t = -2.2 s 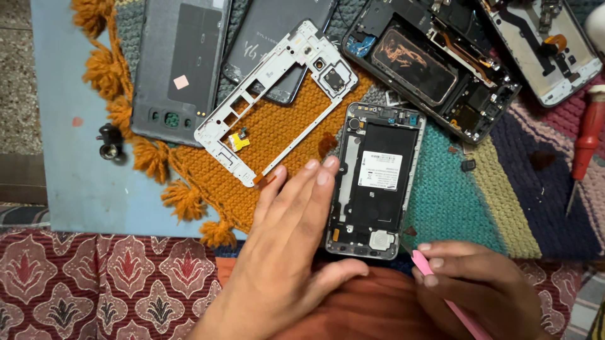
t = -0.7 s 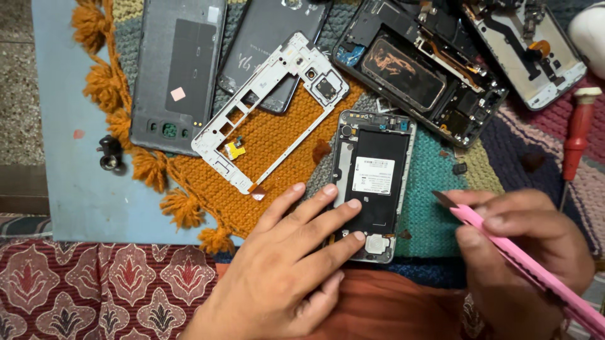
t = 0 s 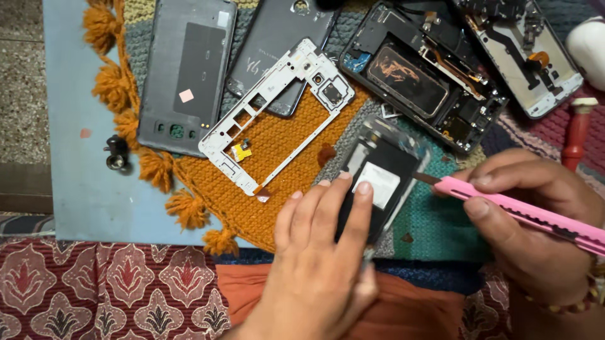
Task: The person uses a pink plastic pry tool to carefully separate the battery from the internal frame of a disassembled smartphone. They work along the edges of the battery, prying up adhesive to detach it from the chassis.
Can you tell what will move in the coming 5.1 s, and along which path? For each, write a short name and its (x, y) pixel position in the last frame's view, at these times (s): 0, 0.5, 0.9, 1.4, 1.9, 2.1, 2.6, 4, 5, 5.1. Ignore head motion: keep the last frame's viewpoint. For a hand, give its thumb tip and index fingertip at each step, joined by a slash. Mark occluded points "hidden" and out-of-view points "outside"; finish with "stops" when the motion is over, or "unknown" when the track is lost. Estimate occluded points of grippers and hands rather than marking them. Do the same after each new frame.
opened smartphone with black battery and white label: (376, 189) (335, 211) (335, 213) (336, 220) (338, 224) (339, 224) (345, 223) (344, 221) (344, 227) (345, 228)
pink utility knife pry tool: (520, 213) (518, 225) (501, 213) (510, 202) (512, 216) (512, 216) (512, 228) stops
left hand: (366, 264)/(363, 187) (326, 279)/(332, 187) (354, 261)/(351, 178) (352, 266)/(363, 188) (347, 269)/(369, 195) (346, 270)/(371, 195) (333, 252)/(375, 194) (356, 270)/(371, 195) (352, 253)/(376, 218) (350, 250)/(376, 223)
right hand: (474, 201)/(487, 184) (479, 225)/(478, 210) (449, 207)/(458, 192) (467, 203)/(469, 190) (476, 219)/(475, 203) (478, 221)/(477, 205) (513, 240)/(511, 228) (549, 234)/(531, 219) (539, 228)/(520, 217) (537, 224)/(516, 218)

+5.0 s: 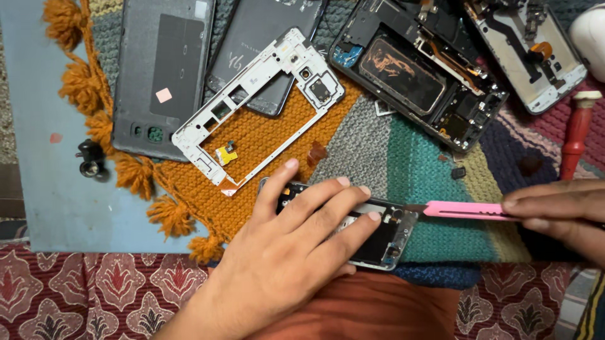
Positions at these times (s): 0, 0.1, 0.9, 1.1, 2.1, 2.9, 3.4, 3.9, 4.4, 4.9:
opened smartphone with black battery and white label: (337, 224) (338, 225) (337, 217) (338, 217) (345, 227) (352, 227) (352, 230) (352, 227) (350, 226) (348, 222)
pink utility knife pry tool: (506, 212) (505, 214) (522, 226) (464, 220) (439, 217) (439, 218) (441, 213) (443, 208) (493, 234) (436, 207)
left hand: (346, 250)/(370, 214) (344, 247)/(370, 219) (351, 266)/(374, 202) (352, 265)/(372, 199) (382, 273)/(374, 195) (390, 271)/(377, 193) (389, 275)/(378, 199) (385, 274)/(380, 201) (382, 272)/(375, 199) (374, 269)/(372, 193)
right hand: (532, 219)/(513, 208) (530, 214)/(510, 209) (528, 236)/(508, 199) (477, 234)/(459, 210) (450, 240)/(434, 200) (455, 246)/(441, 202) (456, 263)/(436, 209) (459, 225)/(434, 198) (456, 217)/(436, 192) (451, 220)/(427, 189)

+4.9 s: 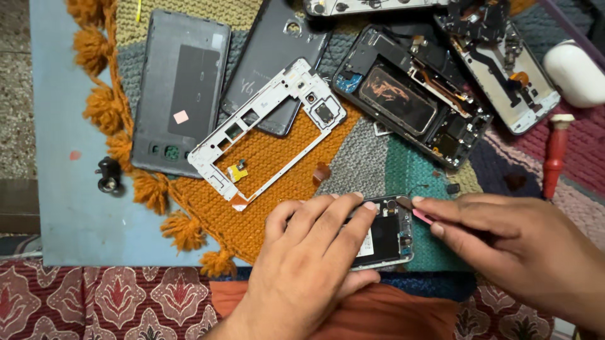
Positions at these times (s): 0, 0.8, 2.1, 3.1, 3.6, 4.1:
pink utility knife pry tool: (430, 220) (428, 218) hidden (475, 240) (427, 217) (426, 211)
right hand: (444, 233)/(421, 203) (445, 239)/(422, 202) (438, 268)/(414, 220) (433, 227)/(412, 209) (441, 232)/(412, 205) (443, 229)/(414, 196)

